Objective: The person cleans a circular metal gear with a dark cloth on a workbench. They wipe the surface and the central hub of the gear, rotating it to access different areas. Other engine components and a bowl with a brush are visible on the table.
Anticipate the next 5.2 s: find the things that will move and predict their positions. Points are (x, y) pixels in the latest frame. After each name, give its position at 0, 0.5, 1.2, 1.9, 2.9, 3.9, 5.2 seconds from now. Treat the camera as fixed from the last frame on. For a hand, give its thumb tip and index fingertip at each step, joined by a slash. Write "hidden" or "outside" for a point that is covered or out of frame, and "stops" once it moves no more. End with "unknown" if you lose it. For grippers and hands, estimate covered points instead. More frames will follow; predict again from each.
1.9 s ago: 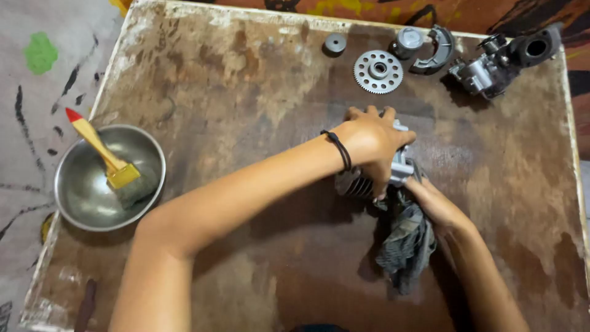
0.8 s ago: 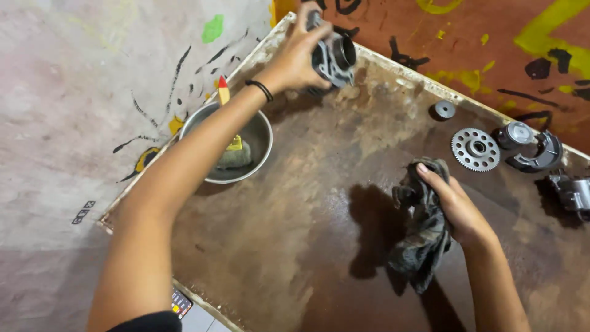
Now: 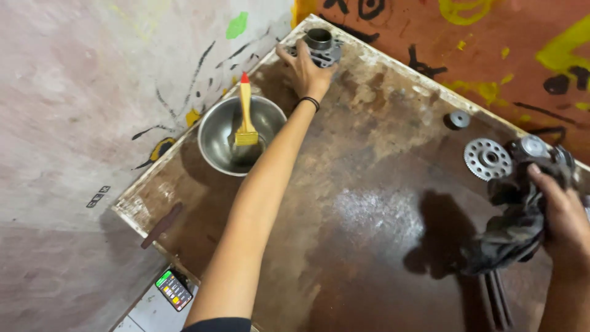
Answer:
finned metal engine cylinder block: (318, 53) (310, 64) (311, 70) stops
dark grey cloth: (518, 214) (550, 155) (490, 164) (515, 224) (479, 242) (457, 264) (457, 278)
round silver gear with holes: (488, 159) (488, 159) (493, 184) (498, 213) (445, 241) (456, 242) (456, 244)
left hand: (334, 64)/(300, 37) (337, 75)/(302, 55) (391, 85)/(358, 66) (501, 242)/(502, 165) (453, 233)/(462, 219) (431, 259)/(475, 222) (431, 267)/(459, 247)
right hand: (533, 169)/(518, 165) outside (475, 163)/(514, 164) (531, 212)/(503, 200) (467, 257)/(501, 236) (465, 293)/(474, 259) (458, 300)/(471, 270)

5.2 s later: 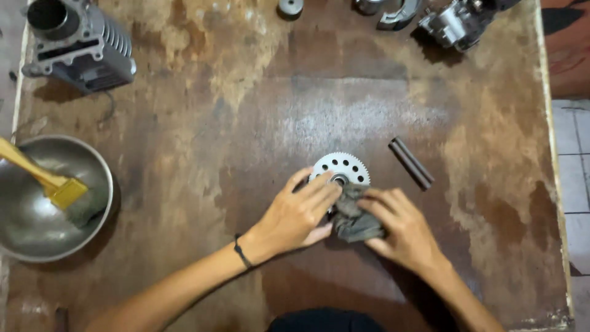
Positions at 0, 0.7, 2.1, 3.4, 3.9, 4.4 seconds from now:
dark grey cloth: (356, 217) (357, 189) (356, 190) (362, 201) (356, 201) (354, 207)
left hand: (329, 223)/(340, 188) (348, 228)/(340, 145) (345, 219)/(344, 153) (344, 208)/(344, 153) (343, 203)/(340, 151) (339, 199)/(341, 151)
right hand: (367, 235)/(362, 203) (382, 206)/(365, 171) (377, 209)/(365, 177) (358, 226)/(349, 188) (358, 224)/(347, 190) (360, 229)/(348, 194)

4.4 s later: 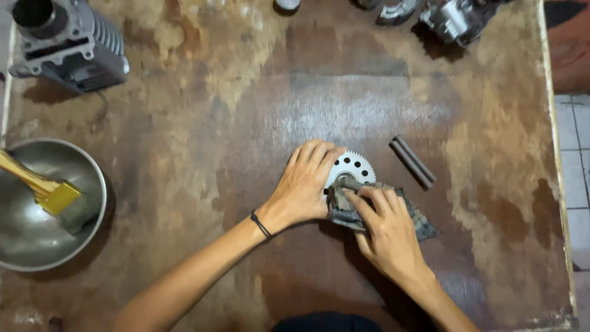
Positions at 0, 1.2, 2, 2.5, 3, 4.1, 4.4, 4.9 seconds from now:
dark grey cloth: (355, 205) (359, 198) (349, 200) (357, 193) (354, 204) (367, 214) (364, 219) (360, 210)
left hand: (339, 197)/(342, 148) (345, 213)/(343, 147) (344, 216)/(342, 147) (347, 214)/(344, 147) (348, 208)/(340, 145) (346, 215)/(341, 147) stops
right hand: (361, 227)/(349, 192) (365, 216)/(349, 181) (356, 216)/(353, 187) (366, 202)/(362, 154) (355, 230)/(349, 185) (383, 217)/(371, 189) (380, 217)/(368, 194) (374, 220)/(365, 195)

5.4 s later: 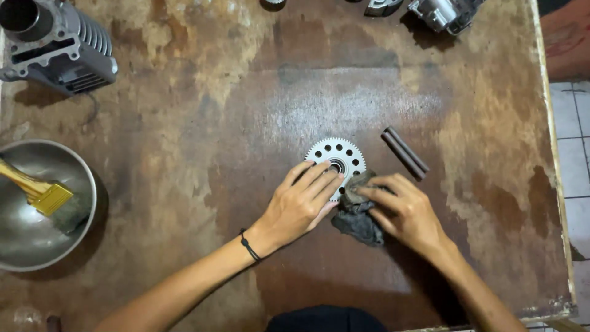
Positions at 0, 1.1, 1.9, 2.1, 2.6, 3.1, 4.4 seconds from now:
dark grey cloth: (358, 210) (353, 201) (367, 196) (363, 220) (360, 206) (360, 223) (355, 210)
left hand: (333, 205)/(339, 177) (337, 210)/(339, 179) (343, 210)/(337, 183) (344, 208)/(336, 185) (342, 211)/(338, 189) (333, 215)/(336, 188) (338, 218)/(332, 189)
right hand: (372, 210)/(360, 189) (361, 200)/(359, 187) (364, 165)/(366, 153) (358, 195)/(361, 182) (364, 181)/(368, 172) (358, 196)/(365, 188) (361, 181)/(368, 177)

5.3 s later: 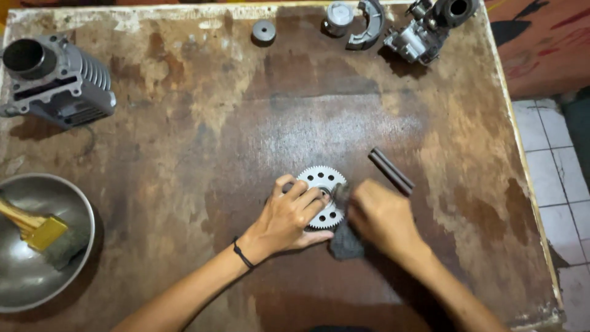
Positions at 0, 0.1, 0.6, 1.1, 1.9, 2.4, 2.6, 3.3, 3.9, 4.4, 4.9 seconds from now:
left hand: (329, 239)/(327, 201) (327, 240)/(327, 200) (329, 238)/(326, 200) (327, 238)/(325, 203) (324, 239)/(328, 198) (324, 238)/(327, 198) (327, 237)/(327, 200) (325, 237)/(327, 202) (325, 236)/(328, 199) (331, 233)/(317, 160) (326, 231)/(318, 164)
right hand: (350, 207)/(356, 200) (335, 240)/(340, 228) (346, 214)/(353, 206) (348, 204)/(358, 198) (342, 229)/(347, 221) (341, 227)/(346, 219) (352, 200)/(360, 194) (341, 230)/(346, 221) (339, 231)/(338, 219) (353, 218)/(341, 195) (365, 220)/(344, 193)

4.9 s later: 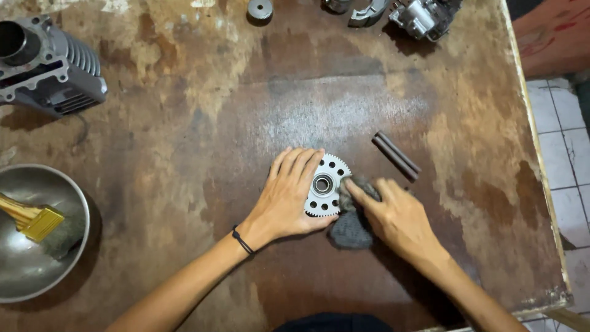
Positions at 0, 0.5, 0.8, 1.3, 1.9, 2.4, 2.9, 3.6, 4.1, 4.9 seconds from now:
left hand: (329, 219)/(320, 150) (329, 219)/(321, 150) (329, 220)/(322, 151) (316, 211)/(320, 184) (310, 205)/(316, 180) (327, 215)/(327, 181) (319, 214)/(326, 181) (328, 217)/(323, 180) (326, 214)/(326, 183) (318, 214)/(321, 185)
right hand: (369, 208)/(347, 181) (361, 224)/(331, 209) (365, 226)/(332, 210) (361, 222)/(333, 201) (362, 224)/(335, 198) (367, 200)/(350, 168) (370, 208)/(345, 187) (362, 216)/(332, 203) (367, 195)/(344, 171) (362, 202)/(338, 180)

